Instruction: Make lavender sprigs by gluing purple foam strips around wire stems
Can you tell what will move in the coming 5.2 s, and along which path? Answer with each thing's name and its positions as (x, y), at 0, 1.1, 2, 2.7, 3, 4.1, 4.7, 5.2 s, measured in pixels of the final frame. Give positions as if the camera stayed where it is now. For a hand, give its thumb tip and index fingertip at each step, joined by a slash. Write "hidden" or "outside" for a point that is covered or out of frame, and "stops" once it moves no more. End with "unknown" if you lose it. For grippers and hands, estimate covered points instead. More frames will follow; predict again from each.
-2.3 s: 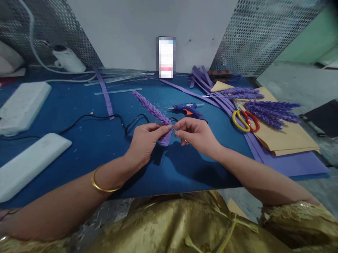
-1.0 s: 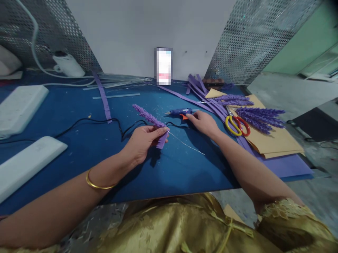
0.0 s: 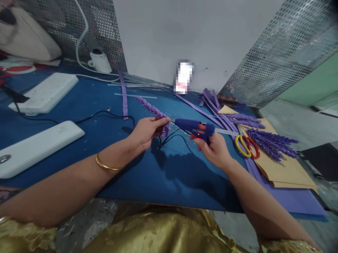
purple foam lavender sprig on wire stem: (157, 112) (157, 112) (156, 111) (155, 111) (154, 111) (167, 117) (184, 115) (182, 118)
blue hot glue gun: (199, 129) (194, 133) (192, 135) (192, 136) (204, 128) (193, 124) (196, 118) (196, 118)
left hand: (174, 119)/(169, 121) (174, 118)/(169, 120) (171, 117)/(167, 119) (170, 117)/(166, 118) (169, 116)/(165, 117) (181, 126)/(175, 125) (199, 128)/(192, 133) (194, 134)/(191, 137)
right hand: (193, 138)/(193, 138) (189, 142)/(190, 133) (189, 144)/(190, 135) (188, 146)/(188, 136) (199, 137)/(194, 138) (195, 133)/(195, 124) (192, 123)/(183, 124) (187, 129)/(184, 127)

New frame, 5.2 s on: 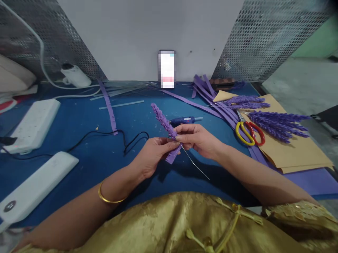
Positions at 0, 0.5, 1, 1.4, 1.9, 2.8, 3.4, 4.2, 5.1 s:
purple foam lavender sprig on wire stem: (168, 126) (173, 125) (179, 128) (180, 130) (180, 131) (176, 131) (174, 126) (172, 128) (178, 123)
left hand: (184, 143)/(183, 144) (184, 144)/(182, 146) (183, 150)/(183, 152) (182, 152)/(183, 155) (183, 154)/(183, 158) (182, 150)/(179, 153) (182, 149)/(181, 150) (185, 147)/(183, 149) (182, 144)/(179, 148)
right hand: (175, 140)/(173, 136) (178, 141)/(175, 135) (179, 146)/(176, 140) (182, 148)/(175, 143) (180, 152)/(181, 146) (170, 149)/(179, 144) (170, 142)/(182, 139) (172, 139)/(179, 139) (177, 139)/(179, 135)

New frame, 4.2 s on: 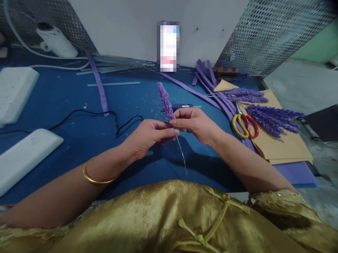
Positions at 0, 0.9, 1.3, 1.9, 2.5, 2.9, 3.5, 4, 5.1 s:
purple foam lavender sprig on wire stem: (169, 111) (177, 105) (174, 110) (173, 111) (152, 99) (151, 97) (147, 100) (144, 98) (134, 98)
blue hot glue gun: (182, 107) (182, 107) (182, 107) (182, 107) (182, 107) (182, 107) (182, 107) (182, 110) (199, 117)
left hand: (181, 132)/(179, 135) (179, 128)/(175, 133) (176, 133)/(174, 138) (176, 134)/(175, 138) (168, 116)/(163, 120) (170, 114)/(167, 113) (169, 113)/(169, 114) (163, 107)/(161, 109) (154, 101)/(152, 107)
right hand: (168, 122)/(176, 124) (174, 123)/(176, 119) (173, 127)/(179, 125) (168, 130)/(178, 124) (167, 123)/(171, 128) (172, 124)/(172, 130) (170, 126)/(172, 132) (184, 109)/(195, 119) (192, 126)/(186, 125)

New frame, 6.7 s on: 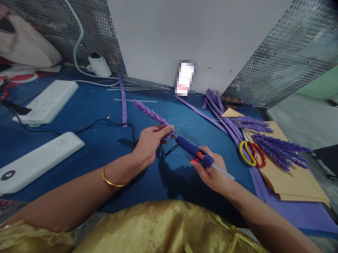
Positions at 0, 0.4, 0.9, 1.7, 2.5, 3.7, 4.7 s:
purple foam lavender sprig on wire stem: (158, 119) (158, 118) (158, 118) (158, 119) (155, 116) (189, 111) (191, 115)
blue hot glue gun: (197, 153) (197, 153) (196, 154) (195, 155) (216, 129) hidden hidden
left hand: (177, 126)/(172, 129) (176, 125)/(171, 128) (175, 124)/(171, 128) (174, 124)/(170, 127) (172, 120)/(168, 123) (195, 129)/(189, 133) (192, 139)/(191, 140)
right hand: (191, 160)/(193, 154) (190, 161)/(192, 154) (189, 162)/(192, 156) (188, 163)/(192, 157) (213, 129)/(209, 137) (191, 127)/(191, 124) (190, 131)/(192, 132)

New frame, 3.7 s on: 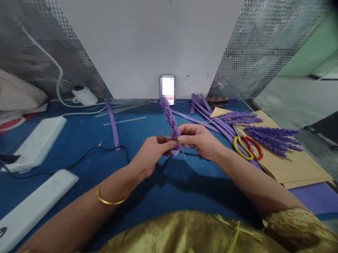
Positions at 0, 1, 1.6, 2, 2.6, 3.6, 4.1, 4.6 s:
left hand: (183, 141)/(179, 145) (182, 151)/(181, 153) (180, 147)/(181, 152) (181, 150)/(183, 150) (184, 145)/(183, 144) (180, 148)/(179, 151) (182, 149)/(180, 153) (183, 147)/(180, 151)
right hand: (177, 140)/(178, 137) (177, 145)/(181, 144) (172, 141)/(183, 138) (171, 141)/(185, 139) (179, 138)/(175, 133) (177, 143)/(182, 139) (172, 143)/(181, 137) (172, 143)/(180, 137)

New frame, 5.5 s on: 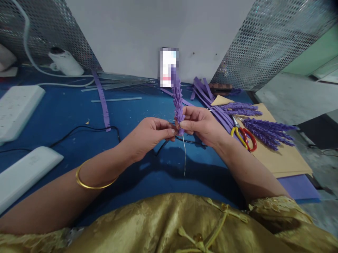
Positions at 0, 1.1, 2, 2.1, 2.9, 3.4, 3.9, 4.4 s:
purple foam lavender sprig on wire stem: (179, 108) (181, 100) (187, 101) (189, 101) (193, 99) (194, 100) (199, 98) (194, 95)
left hand: (180, 133)/(179, 136) (181, 132)/(180, 132) (181, 126)/(182, 134) (181, 126)/(182, 136) (179, 129)/(177, 139) (182, 128)/(180, 134) (177, 128)/(179, 135) (181, 127)/(182, 134)
right hand: (176, 123)/(181, 123) (175, 124)/(179, 119) (177, 121)/(181, 120) (175, 120)/(182, 119) (172, 117)/(188, 121) (179, 117)/(175, 112) (172, 115)/(183, 120) (183, 114)/(179, 111)

